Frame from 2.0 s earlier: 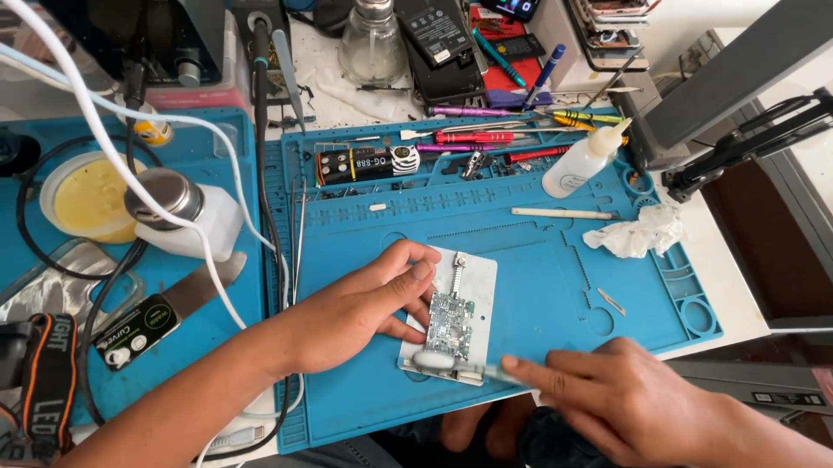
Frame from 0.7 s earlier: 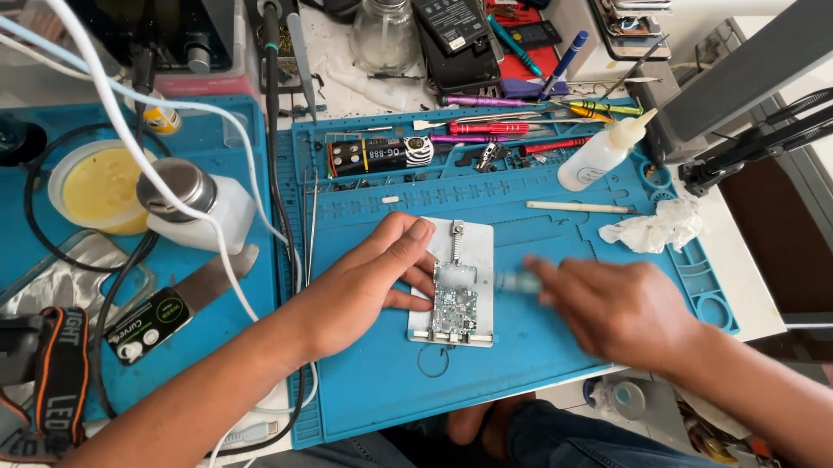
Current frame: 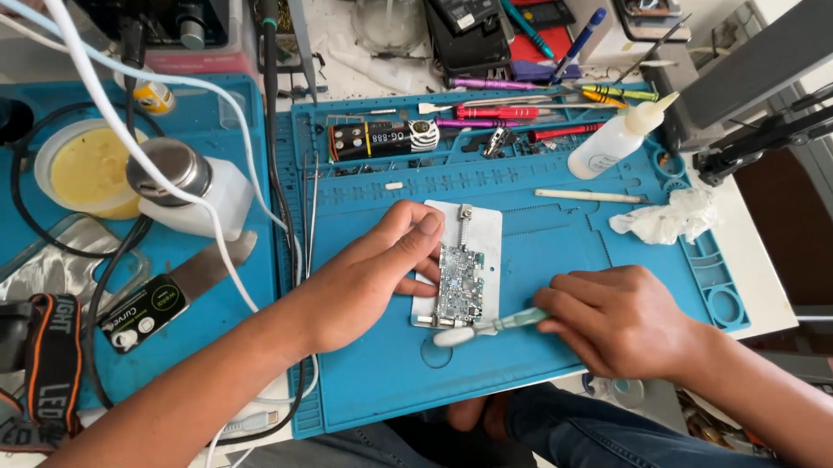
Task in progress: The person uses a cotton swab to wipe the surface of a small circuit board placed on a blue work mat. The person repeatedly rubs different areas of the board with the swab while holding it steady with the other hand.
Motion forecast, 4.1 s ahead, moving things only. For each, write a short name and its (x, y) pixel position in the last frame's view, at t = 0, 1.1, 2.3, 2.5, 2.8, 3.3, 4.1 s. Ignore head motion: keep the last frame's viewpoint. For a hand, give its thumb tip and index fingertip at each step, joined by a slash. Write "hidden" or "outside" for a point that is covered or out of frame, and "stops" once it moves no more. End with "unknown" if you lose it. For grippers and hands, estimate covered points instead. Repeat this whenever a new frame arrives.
green and white toothbrush: (518, 320) (516, 282) (525, 299) (526, 313) (528, 282) (552, 234) (533, 301)
right hand: (544, 327)/(539, 306) (535, 303)/(520, 277) (542, 324)/(522, 303) (548, 331)/(525, 330) (543, 306)/(533, 305) (569, 263)/(566, 244) (550, 324)/(528, 308)

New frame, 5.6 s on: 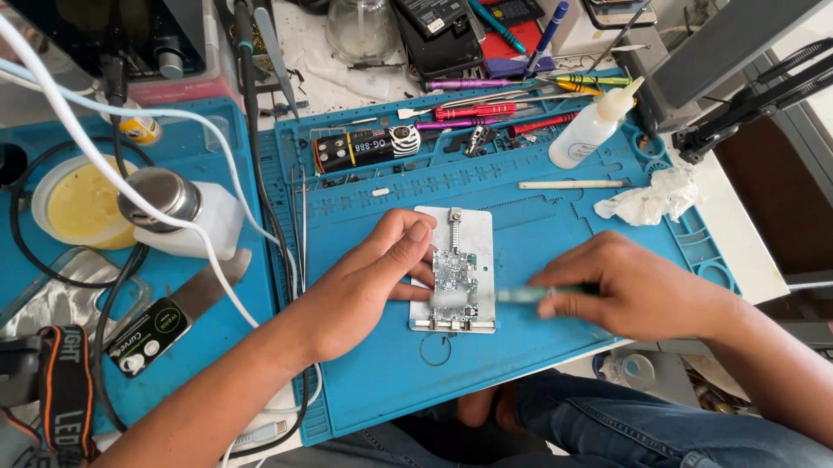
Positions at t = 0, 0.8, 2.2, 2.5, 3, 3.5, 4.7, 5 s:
green and white toothbrush: (521, 295) (524, 259) (526, 262) (522, 278) (522, 286) (521, 294) (530, 301) (523, 287)
right hand: (536, 316)/(520, 300) (539, 282)/(530, 263) (542, 287)/(530, 264) (538, 304)/(528, 286) (538, 311)/(521, 291) (536, 319)/(516, 303) (551, 322)/(527, 310) (539, 310)/(523, 291)

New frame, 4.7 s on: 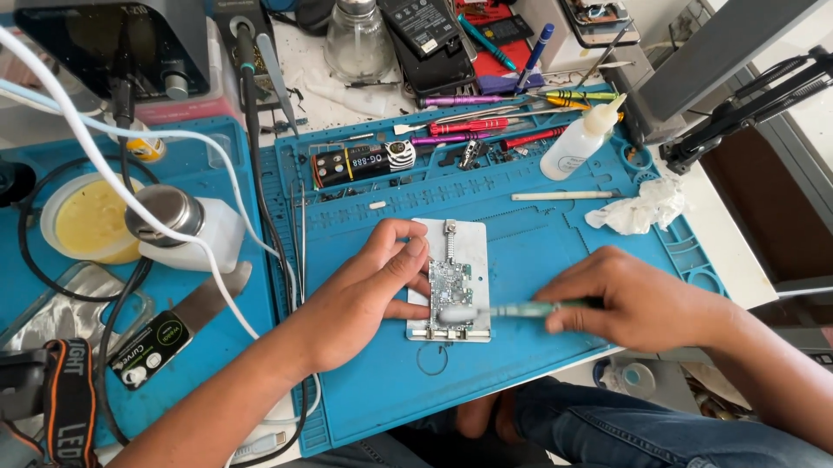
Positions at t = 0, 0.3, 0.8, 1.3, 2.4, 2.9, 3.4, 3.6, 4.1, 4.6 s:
green and white toothbrush: (525, 309) (517, 296) (528, 253) (520, 293) (523, 284) (522, 269) (517, 305) (517, 297) (521, 317) (514, 323)
right hand: (545, 330)/(522, 319) (533, 318)/(518, 300) (545, 276)/(534, 251) (531, 314)/(522, 301) (537, 303)/(530, 292) (534, 292)/(538, 286) (533, 330)/(521, 311) (533, 319)/(523, 303) (537, 337)/(523, 324) (531, 339)/(515, 341)

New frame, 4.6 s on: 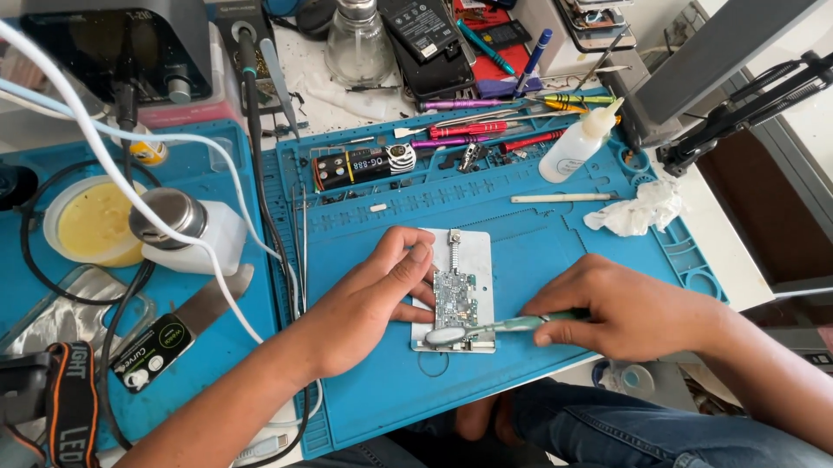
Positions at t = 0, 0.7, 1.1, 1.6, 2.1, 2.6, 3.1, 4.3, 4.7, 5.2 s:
green and white toothbrush: (515, 325) (516, 329) (523, 299) (521, 320) (522, 300) (546, 253) (579, 227) (508, 292) (514, 278) (504, 304)
circuit board clamped in a metal holder: (453, 291) (454, 292) (455, 294) (455, 293) (455, 292) (454, 292) (460, 289) (458, 324) stops
left hand: (423, 248)/(441, 246) (422, 248)/(442, 246) (424, 250)/(444, 251) (425, 251)/(446, 249) (421, 247)/(443, 248) (469, 326)/(434, 236) (447, 364)/(466, 253) (458, 407)/(486, 248) (457, 409)/(488, 251) (454, 415)/(484, 252)
right hand: (533, 341)/(517, 343) (538, 344)/(518, 345) (540, 322)/(527, 301) (540, 336)/(519, 331) (535, 318)/(525, 306) (571, 278)/(546, 256) (590, 254)/(570, 247) (563, 269)/(499, 278) (571, 246)/(511, 261) (546, 273)/(490, 296)

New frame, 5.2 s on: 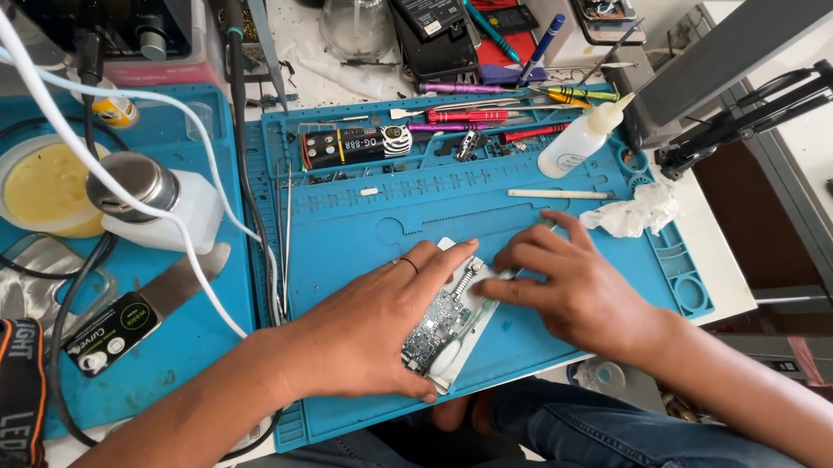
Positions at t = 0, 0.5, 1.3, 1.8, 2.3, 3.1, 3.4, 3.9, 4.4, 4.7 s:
green and white toothbrush: (492, 296) (481, 272) (501, 277) (512, 292) (513, 295) (509, 328) (494, 356) (496, 353) (489, 354) (501, 322)
circuit board clamped in a metal holder: (445, 316) (444, 312) (441, 299) stops
left hand: (435, 408)/(475, 242) (435, 405)/(461, 237) (447, 395)/(446, 219) (447, 389)/(458, 224) (443, 391)/(456, 228) (441, 393)/(456, 230) (443, 395)/(457, 227) stops
right hand: (536, 267)/(478, 288) (532, 243)/(469, 266) (533, 296)/(496, 260) (532, 321)/(501, 277) (533, 326)/(504, 285) (525, 355)/(531, 348) (514, 387)/(530, 382) (514, 388)/(510, 379) (511, 390)/(505, 381) (514, 356)/(532, 353)

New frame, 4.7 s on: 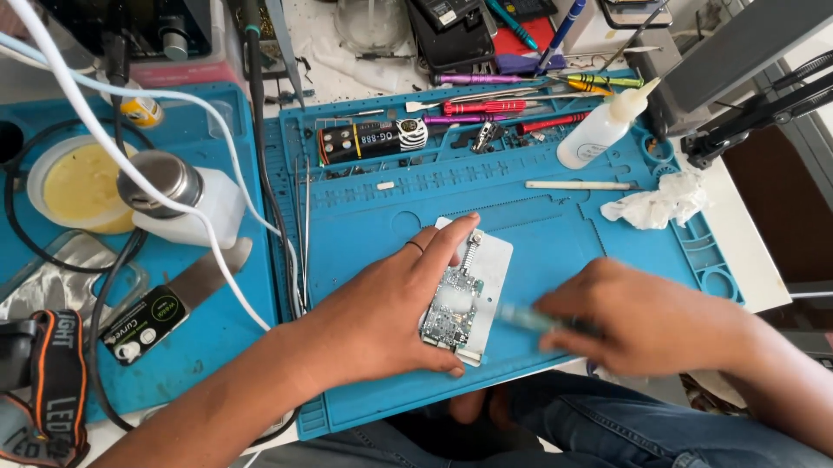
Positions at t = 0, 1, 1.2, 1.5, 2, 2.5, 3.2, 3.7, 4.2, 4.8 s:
green and white toothbrush: (521, 316) (524, 304) (518, 331) (526, 293) (528, 305) (531, 303) (528, 315) (533, 309) (534, 310) (526, 312)
right hand: (534, 350)/(553, 347) (535, 337)/(558, 337) (531, 363)/(565, 357) (536, 322)/(562, 316) (542, 340)/(571, 336) (544, 338)/(569, 333) (539, 347)/(570, 348) (543, 343)/(576, 342) (545, 345)/(578, 346) (541, 346)/(565, 341)

